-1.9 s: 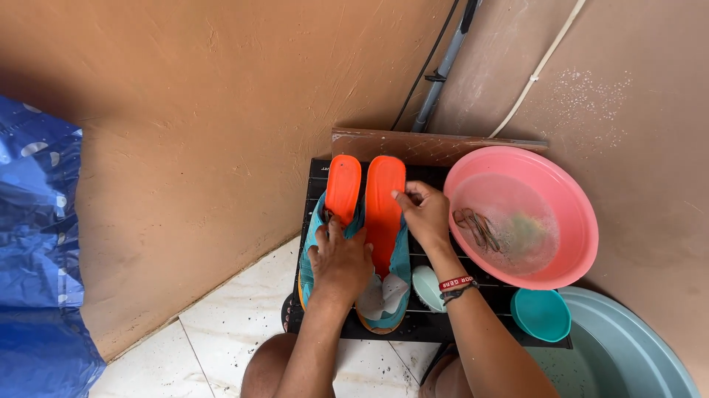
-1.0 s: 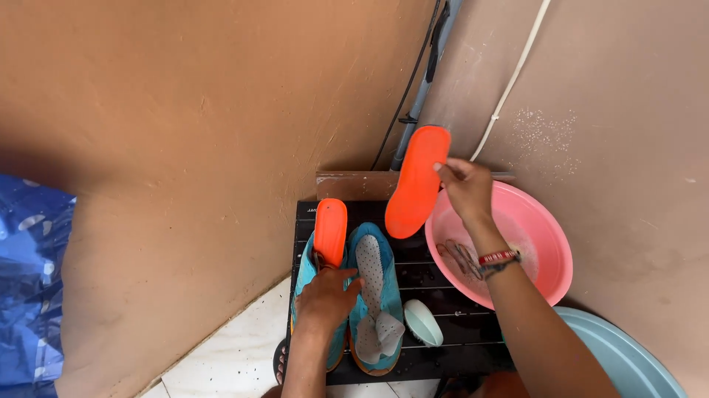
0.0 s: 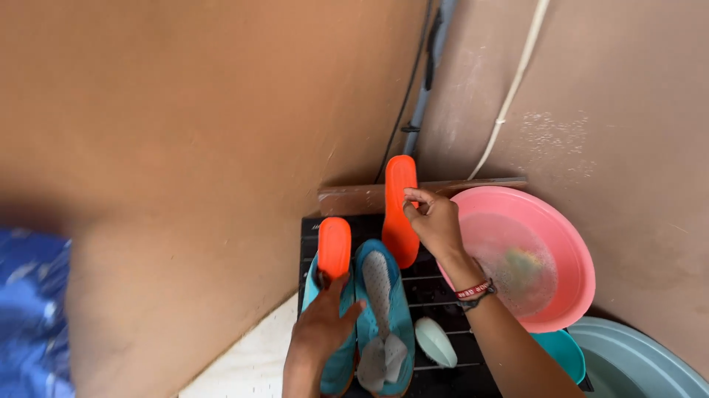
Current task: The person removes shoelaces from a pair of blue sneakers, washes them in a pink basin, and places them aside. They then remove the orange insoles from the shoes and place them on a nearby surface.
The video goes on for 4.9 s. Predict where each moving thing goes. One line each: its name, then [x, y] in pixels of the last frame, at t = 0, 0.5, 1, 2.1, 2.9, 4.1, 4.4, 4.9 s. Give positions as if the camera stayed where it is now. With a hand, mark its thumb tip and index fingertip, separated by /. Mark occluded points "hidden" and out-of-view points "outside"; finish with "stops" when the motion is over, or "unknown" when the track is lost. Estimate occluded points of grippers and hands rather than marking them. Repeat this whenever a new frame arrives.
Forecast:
orange insole: [333, 248] [333, 248] [333, 260] [335, 267] [353, 254] stops
blue sneaker: [329, 315] [329, 315] [336, 335] [340, 331] [342, 343] stops
multicolored shoelace: hidden hidden hidden hidden [353, 268] [411, 285] [399, 267] [395, 270]
left hand: [362, 300]/[347, 276] [332, 297]/[330, 287] [335, 305]/[336, 299] [325, 281]/[314, 287] [340, 257]/[345, 259] [414, 280]/[408, 268] [407, 280]/[392, 266] [400, 278]/[389, 270]
right hand: [407, 203]/[404, 191] [348, 268]/[354, 250] [346, 270]/[347, 261] [350, 274]/[350, 263] [386, 253]/[370, 253] [418, 271]/[418, 233] [423, 260]/[422, 231] [414, 277]/[412, 272]

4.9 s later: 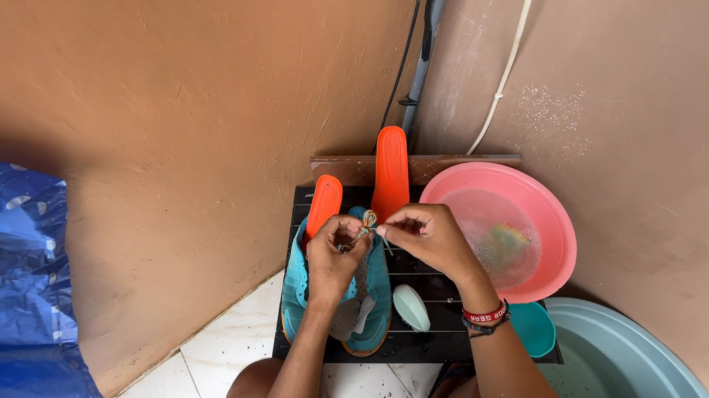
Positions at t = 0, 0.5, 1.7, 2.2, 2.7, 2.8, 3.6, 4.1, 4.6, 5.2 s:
multicolored shoelace: [366, 226] [371, 227] [361, 228] [361, 238] [350, 233] [352, 233] [365, 222] [370, 219] [379, 232] [383, 232]
left hand: [372, 235]/[361, 227] [380, 239]/[374, 229] [370, 233]/[368, 223] [365, 236]/[368, 223] [361, 234]/[362, 224] [364, 234]/[364, 224] [361, 234]/[362, 227] [359, 228]/[358, 226] [369, 241]/[369, 236] [360, 239]/[362, 237]
right hand: [380, 231]/[380, 227] [378, 236]/[377, 229] [372, 233]/[372, 225] [386, 229]/[386, 239] [377, 222]/[375, 224] [369, 237]/[374, 226] [413, 199]/[408, 202] [438, 182]/[435, 191] [463, 175]/[460, 181] [472, 174]/[468, 179]

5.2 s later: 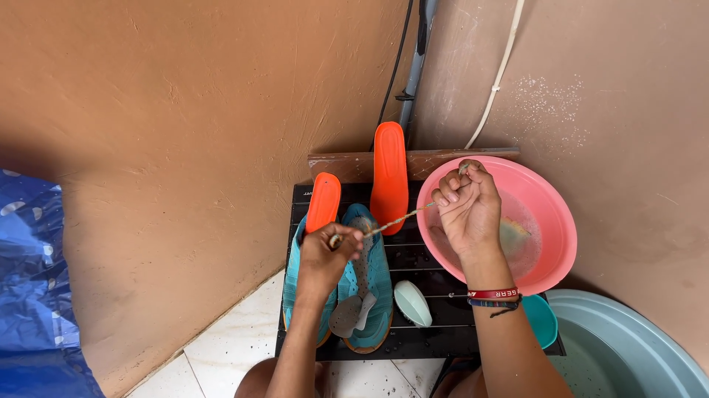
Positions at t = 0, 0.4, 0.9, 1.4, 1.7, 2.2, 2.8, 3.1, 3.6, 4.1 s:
multicolored shoelace: [382, 228] [373, 239] [338, 217] [372, 229] [371, 226] [369, 240] [399, 214] [443, 201] [462, 215] [464, 219]
left hand: [360, 235]/[361, 233] [357, 242]/[357, 244] [319, 212]/[323, 219] [351, 231]/[353, 227] [355, 233]/[356, 225] [367, 247]/[359, 221] [367, 234]/[361, 230] [366, 238]/[363, 231] [395, 254]/[393, 249] [380, 249]/[378, 241]
right hand: [470, 167]/[467, 172] [458, 172]/[459, 172] [368, 247]/[362, 252] [429, 184]/[426, 196] [417, 195]/[413, 198] [376, 247]/[368, 238] [413, 216]/[406, 204] [455, 206]/[449, 191] [480, 219]/[474, 220] [479, 213]/[478, 201]

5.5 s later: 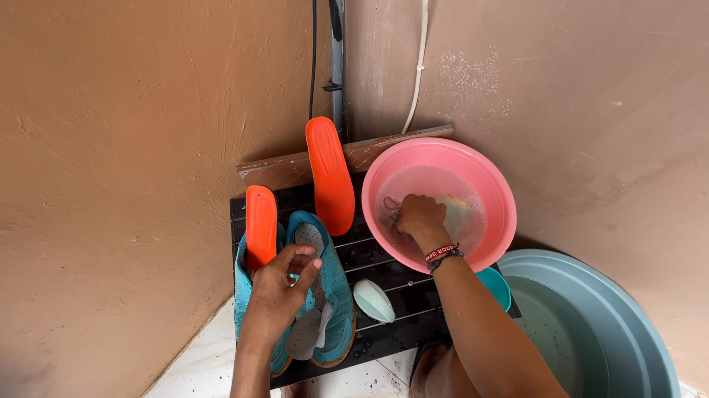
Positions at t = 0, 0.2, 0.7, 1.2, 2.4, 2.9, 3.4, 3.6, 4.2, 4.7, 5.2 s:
orange insole: [260, 227] [260, 227] [260, 227] [260, 227] [260, 227] [258, 234] [272, 186] [305, 166] [343, 164] [333, 173] [333, 164]
blue sneaker: [247, 291] [247, 291] [247, 291] [247, 291] [247, 291] [267, 314] [261, 307] [266, 292] stops
multicolored shoelace: [397, 222] [394, 220] [415, 159] [411, 182] stops
dark wet shoelace: [392, 210] [389, 208] [402, 188] hidden hidden hidden hidden hidden hidden hidden hidden
left hand: [318, 262]/[316, 254] [319, 262]/[315, 255] [325, 264]/[322, 254] [321, 267]/[318, 256] [255, 287]/[265, 271] [255, 298]/[271, 289] [267, 301]/[275, 296] [270, 285]/[272, 285] [284, 272]/[271, 257] [265, 269]/[265, 259] [256, 274]/[239, 264]
right hand: [403, 230]/[408, 215] [401, 228]/[408, 210] [425, 154]/[422, 147] [431, 166]/[422, 160] [315, 250]/[305, 241] [270, 235]/[279, 225] [294, 178]/[293, 170] [325, 157]/[326, 151] [360, 143]/[361, 136] [341, 149]/[344, 138] [269, 237]/[260, 222]

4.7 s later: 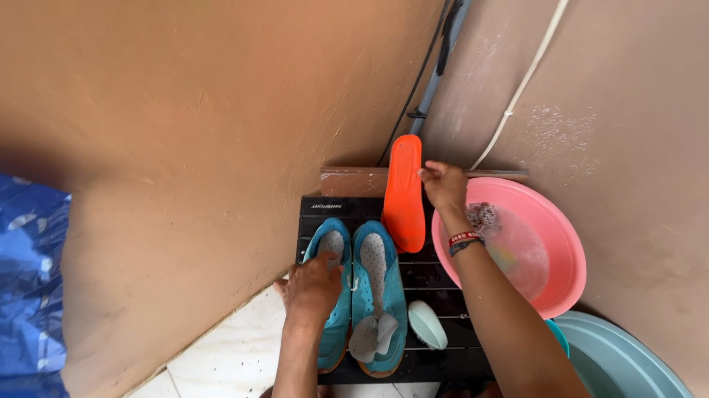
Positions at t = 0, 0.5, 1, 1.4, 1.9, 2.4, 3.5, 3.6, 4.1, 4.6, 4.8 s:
blue sneaker: [330, 287] [330, 287] [330, 263] [316, 233] [321, 214] [328, 210] [333, 215] stops
left hand: [336, 269]/[334, 260] [321, 272]/[305, 260] [314, 266]/[306, 247] [318, 263]/[305, 239] [323, 261]/[311, 242] [326, 261]/[315, 244] [345, 279]/[350, 274] [341, 282]/[350, 273] [346, 286]/[353, 274] [366, 286]/[365, 270] [370, 281]/[367, 261]
right hand: [418, 173]/[422, 164] [351, 240]/[344, 225] [330, 208]/[324, 203] [357, 187]/[354, 186] [373, 191]/[371, 189] [376, 192]/[383, 181] [394, 280]/[403, 280] [404, 279]/[408, 275] [399, 284]/[388, 265] [403, 276]/[398, 262] [416, 272]/[410, 260]

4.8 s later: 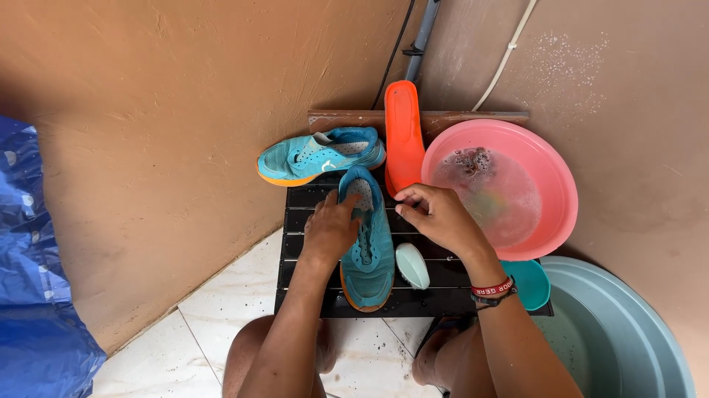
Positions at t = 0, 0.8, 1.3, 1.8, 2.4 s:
blue sneaker: [366, 239] [375, 242] [365, 232] [366, 226] [361, 210]
teal plastic cup: [527, 284] [527, 284] [534, 282] [541, 288] [566, 289]
left hand: [356, 221]/[355, 202] [380, 257]/[364, 247] [396, 303]/[356, 267] [391, 293]/[358, 257] [374, 260]/[343, 233]
right hand: [399, 210]/[394, 198] [564, 277]/[567, 273] [516, 310]/[539, 254] [523, 318]/[550, 266] [543, 322]/[542, 267]

